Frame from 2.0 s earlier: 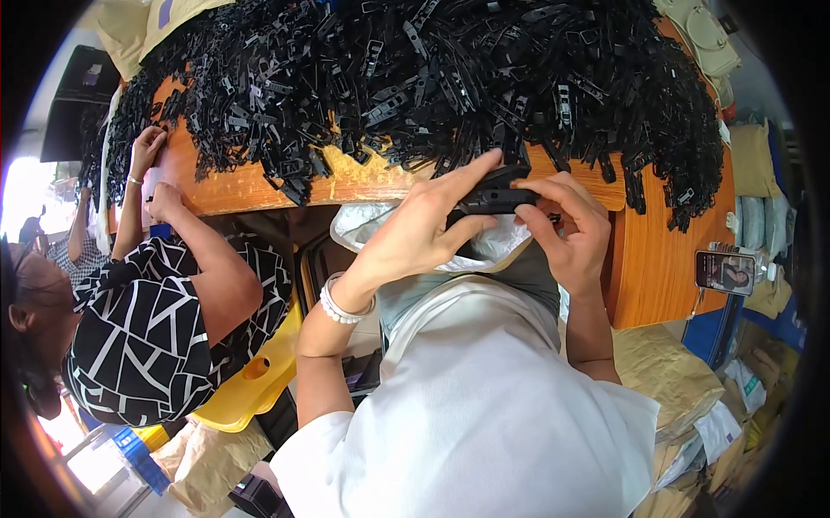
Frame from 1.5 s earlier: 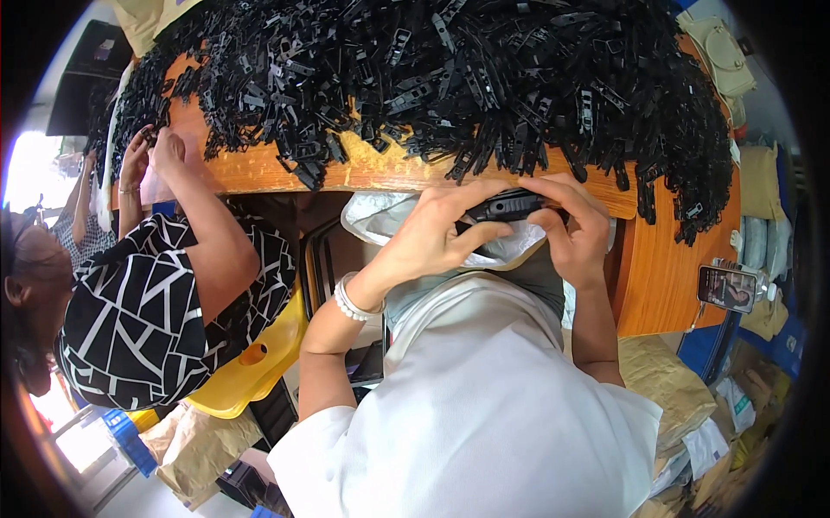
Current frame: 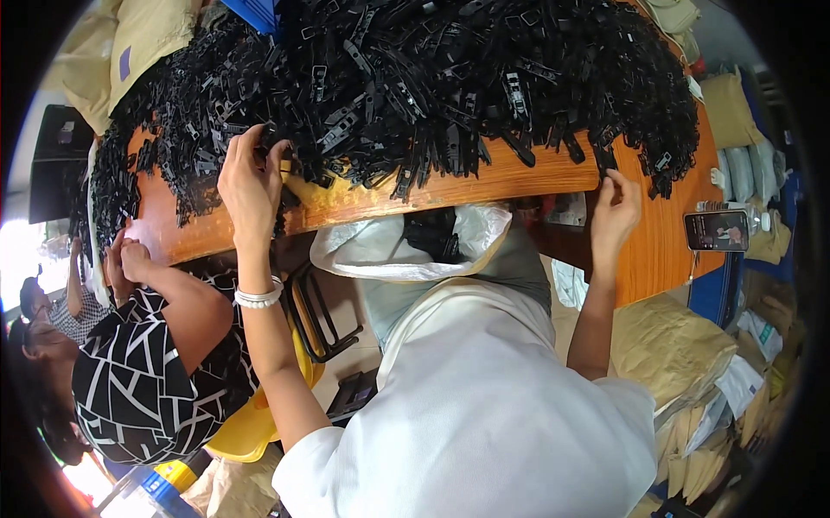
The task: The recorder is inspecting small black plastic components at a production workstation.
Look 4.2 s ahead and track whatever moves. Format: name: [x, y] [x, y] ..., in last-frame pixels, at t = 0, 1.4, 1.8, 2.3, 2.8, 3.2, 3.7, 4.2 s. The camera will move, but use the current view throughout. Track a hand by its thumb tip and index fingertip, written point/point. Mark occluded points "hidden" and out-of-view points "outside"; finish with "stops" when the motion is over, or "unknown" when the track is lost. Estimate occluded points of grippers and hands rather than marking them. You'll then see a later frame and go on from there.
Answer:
black plastic clip frame: [274, 137] [465, 206] [458, 218] [457, 220] [484, 206] [516, 194] [507, 192] [400, 186]
small black plastic insert: [606, 162] [519, 202] [472, 217] [468, 218] hidden hidden hidden hidden
black plastic clip lever: hidden hidden hidden hidden hidden hidden [265, 108] [382, 162]
left hand: [282, 143]/[266, 129] [443, 189]/[470, 194] [456, 235]/[455, 193] [463, 236]/[458, 198] [470, 218]/[468, 189] [282, 136]/[284, 128] [274, 132]/[278, 121] [349, 170]/[359, 157]
right hand: [602, 179]/[604, 171] [541, 219]/[534, 208] [487, 234]/[485, 219] [486, 226]/[476, 213] [498, 216]/[491, 207] [536, 203]/[528, 186] [524, 203]/[518, 192] [423, 195]/[424, 183]

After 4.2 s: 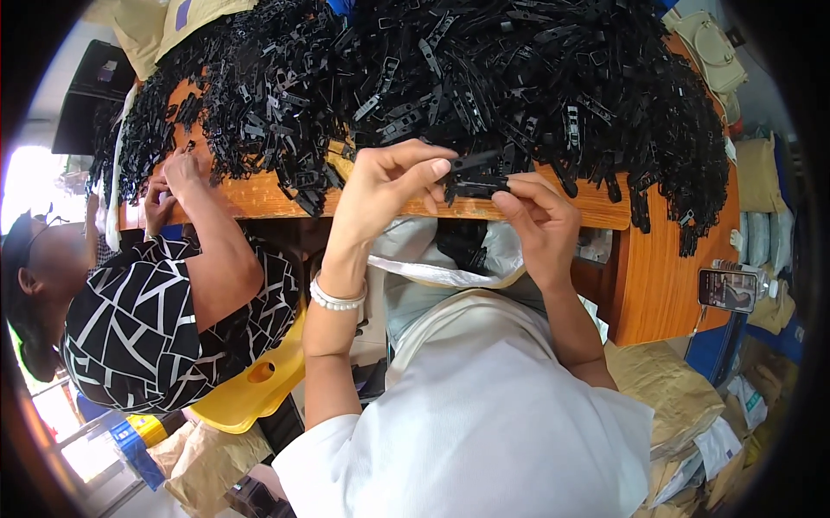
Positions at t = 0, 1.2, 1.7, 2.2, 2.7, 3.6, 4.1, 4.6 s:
black plastic clip frame: [481, 188] [537, 179] [557, 204] [541, 206] [533, 208] [528, 212] [508, 192] [482, 218]
long black plastic clip plate: hidden hidden hidden hidden hidden [430, 33] [496, 168] [470, 201]
left hand: [443, 162]/[450, 153] [494, 80]/[496, 90] [475, 31]/[485, 25] [446, 37]/[456, 31] [431, 34]/[435, 28] [409, 27]/[415, 24] [465, 184]/[479, 158] [444, 225]/[461, 194]
right hand: [501, 199]/[502, 189] [548, 197]/[545, 177] [572, 215]/[567, 200] [558, 217]/[554, 202] [549, 217]/[545, 203] [545, 221]/[540, 208] [532, 203]/[530, 177] [504, 223]/[505, 196]

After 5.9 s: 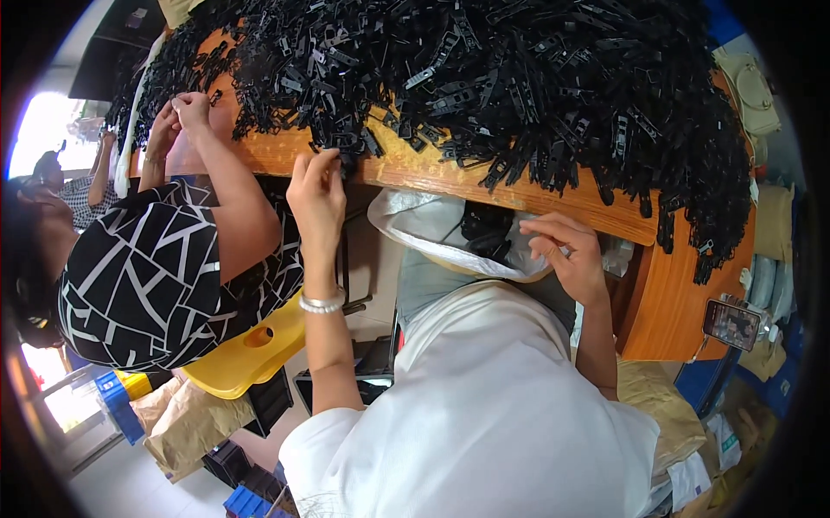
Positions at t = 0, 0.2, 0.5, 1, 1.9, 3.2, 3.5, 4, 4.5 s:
black plastic clip frame: [345, 162] [348, 157] [354, 154] [415, 124] [540, 120] [610, 224] [602, 239] [709, 281] [715, 278]
small black plastic insert: hidden hidden hidden hidden [694, 236] [636, 234] [619, 236] hidden hidden
left hand: [339, 163]/[339, 154] [338, 152]/[340, 142] [351, 142]/[346, 135] [406, 100]/[401, 92] [540, 123]/[538, 114] [612, 206]/[629, 206] [604, 212]/[617, 235] [680, 244]/[686, 244] [684, 238]/[685, 233]
right hand: [535, 243]/[525, 223] [528, 255]/[522, 238] [532, 257]/[528, 242] [641, 225]/[639, 221] [696, 239]/[703, 230] [641, 245]/[644, 239] [627, 248]/[628, 240] [714, 286]/[707, 279] [723, 290]/[718, 280]

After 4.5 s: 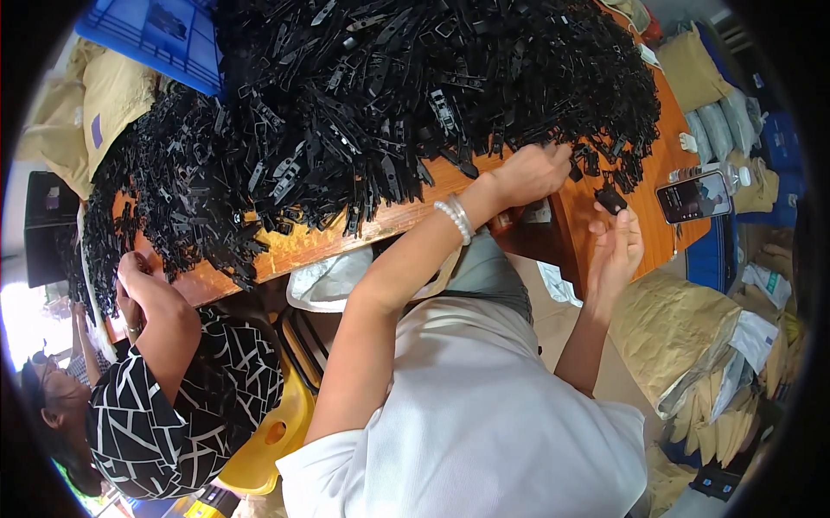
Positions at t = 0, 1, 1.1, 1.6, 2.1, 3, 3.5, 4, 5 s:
black plastic clip frame: [611, 199] [468, 190] [441, 201] [408, 226] [418, 247] [394, 250] [376, 243] [350, 261] hidden
black plastic clip lever: [572, 167] [450, 189] [425, 200] hidden hidden hidden hidden hidden hidden
long black plastic clip plate: hidden hidden hidden hidden hidden hidden [277, 184] [338, 243] hidden
left hand: [553, 173]/[550, 167] [458, 203]/[466, 196] [452, 208]/[458, 207] [399, 240]/[404, 237] [255, 105]/[246, 106] [257, 119]/[248, 120] [258, 189]/[275, 171] [346, 278]/[332, 241] [217, 265]/[217, 258]
right hand: [628, 208]/[616, 200] [487, 187]/[484, 188] [466, 208]/[469, 203] [431, 221]/[424, 199] [441, 243]/[433, 227] [417, 247]/[407, 234] [398, 242]/[388, 225] [370, 248]/[356, 222] [377, 284]/[364, 280]

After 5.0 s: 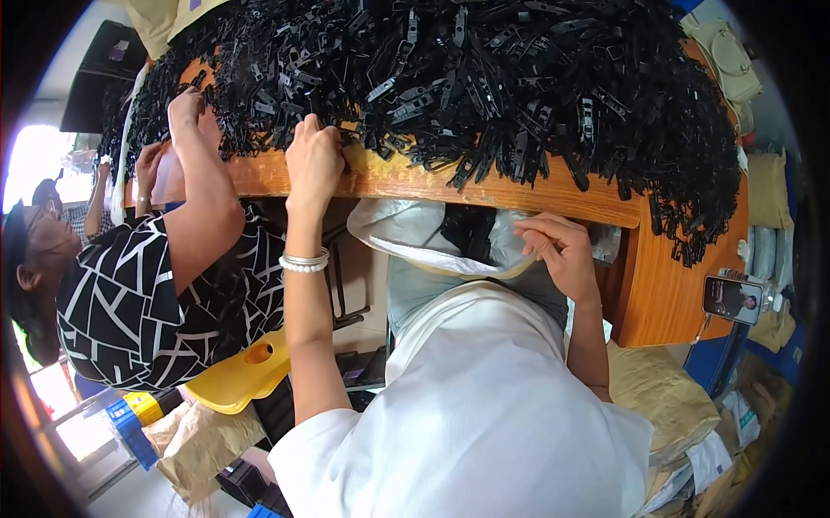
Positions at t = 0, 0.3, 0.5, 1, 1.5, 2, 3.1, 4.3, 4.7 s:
black plastic clip frame: [340, 145] [362, 143] [408, 125] [498, 129] [527, 147] [599, 207] [615, 216] [714, 259] [699, 229]
small black plastic insert: hidden hidden hidden hidden [695, 243] [634, 214] [623, 214] hidden hidden
black plastic clip lever: hidden hidden hidden hidden hidden hidden hidden [715, 208] [693, 209]
left hand: [331, 142]/[334, 136] [357, 124]/[354, 119] [396, 113]/[392, 107] [495, 140]/[493, 104] [527, 159]/[529, 130] [591, 224]/[604, 193] [610, 202]/[617, 201] [712, 216]/[709, 214] [692, 219]/[694, 214]
right hand: [531, 232]/[518, 222] [585, 223]/[577, 215] [653, 219]/[652, 214] [687, 221]/[692, 220] [698, 245]/[701, 240] [647, 233]/[651, 222] [621, 241]/[629, 222] [718, 270]/[714, 263] [711, 241]/[703, 235]

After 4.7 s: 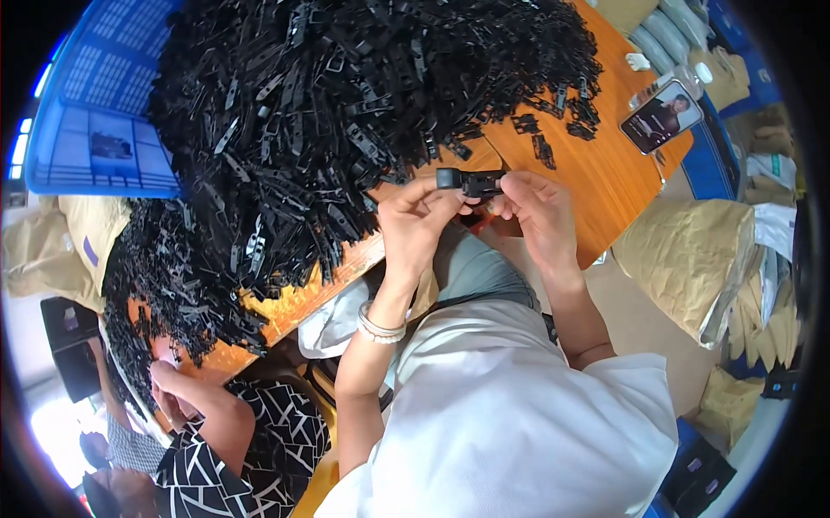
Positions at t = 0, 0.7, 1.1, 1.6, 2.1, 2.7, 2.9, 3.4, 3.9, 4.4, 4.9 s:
black plastic clip frame: [484, 184] [365, 271] [312, 315] [330, 313] [328, 308] [324, 310] [323, 312] [279, 328] [289, 346] [291, 349] [293, 363]
black plastic clip lever: [451, 179] [349, 274] hidden hidden hidden hidden hidden hidden hidden hidden hidden
long black plastic clip plate: hidden hidden hidden hidden hidden hidden [168, 205] [233, 319] [287, 327] [281, 337] [286, 359]
left hand: [458, 191]/[460, 178] [372, 281]/[375, 275] [322, 316]/[326, 322] [189, 240]/[188, 238] [178, 217]/[181, 210] [188, 202]/[188, 198] [170, 209]/[168, 209] [217, 320]/[215, 278] [280, 332]/[289, 323] [296, 358]/[278, 336] [294, 369]/[279, 350]
right hand: [513, 179]/[498, 182] [389, 283]/[390, 272] [328, 316]/[318, 300] [346, 311]/[337, 300] [341, 306]/[336, 297] [337, 308]/[329, 296] [336, 310]/[330, 298] [290, 327]/[278, 311] [301, 345]/[289, 332] [295, 341]/[281, 330] [300, 359]/[286, 349]

